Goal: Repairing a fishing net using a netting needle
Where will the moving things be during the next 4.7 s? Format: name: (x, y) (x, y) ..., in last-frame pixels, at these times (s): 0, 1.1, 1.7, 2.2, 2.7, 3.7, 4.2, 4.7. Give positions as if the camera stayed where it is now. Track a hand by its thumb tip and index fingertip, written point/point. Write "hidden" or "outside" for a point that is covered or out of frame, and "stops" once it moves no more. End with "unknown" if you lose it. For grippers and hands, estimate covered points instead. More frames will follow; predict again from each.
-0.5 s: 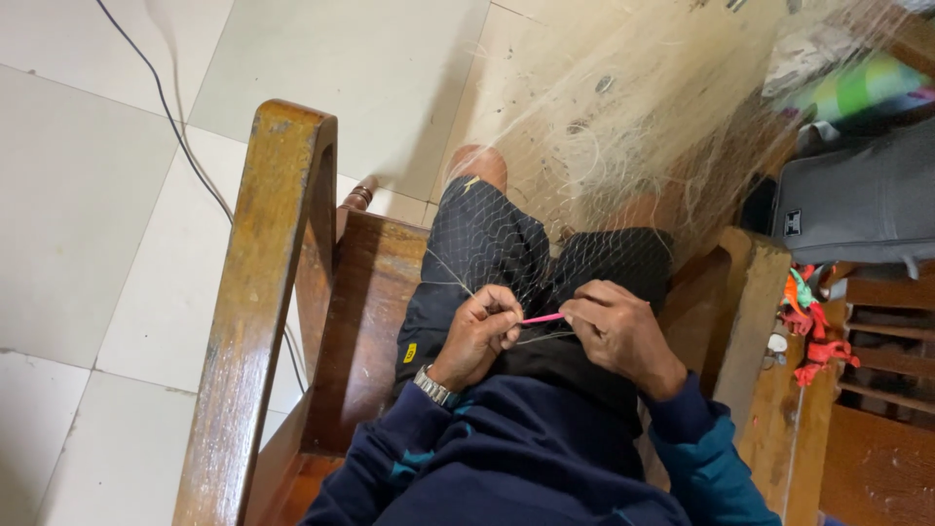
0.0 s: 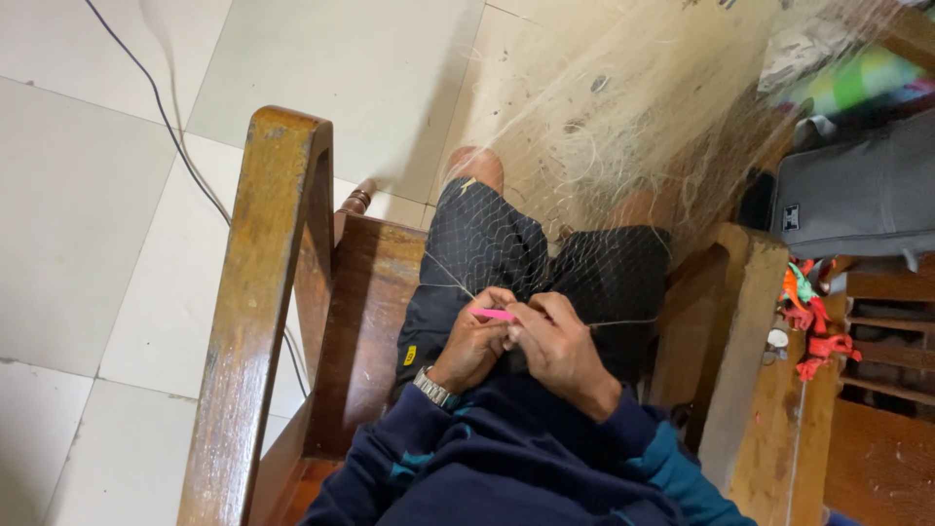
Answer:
pink netting needle: (503, 316) (546, 311) (601, 187) (549, 291) (579, 292) (553, 310) (517, 404) (485, 442)
left hand: (518, 325)/(514, 303) (514, 315)/(516, 302) (524, 321)/(515, 299) (526, 319)/(516, 297) (525, 321)/(514, 299) (525, 326)/(516, 307) (525, 323)/(520, 305) (528, 332)/(536, 319)
right hand: (517, 323)/(511, 316) (533, 317)/(522, 328) (606, 192)/(593, 183) (570, 282)/(550, 270) (598, 291)/(594, 289) (568, 302)/(559, 300) (513, 409)/(500, 413) (466, 460)/(464, 458)

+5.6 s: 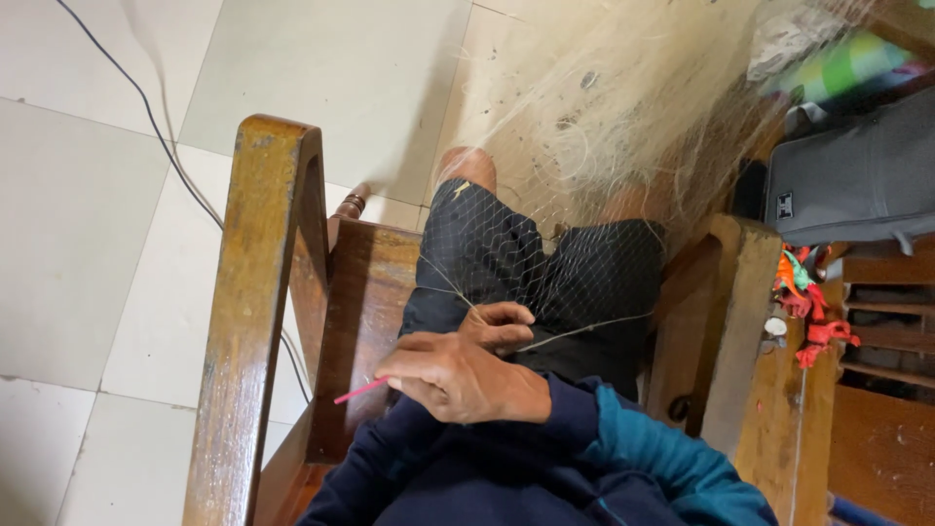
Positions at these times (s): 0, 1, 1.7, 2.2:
pink netting needle: (377, 384) (381, 423) (395, 387) (532, 270)
left hand: (529, 334)/(530, 323) (525, 324)/(519, 314) stops
right hand: (392, 379)/(380, 383) (393, 418)/(382, 421) (392, 390)/(368, 406) (520, 282)/(500, 280)

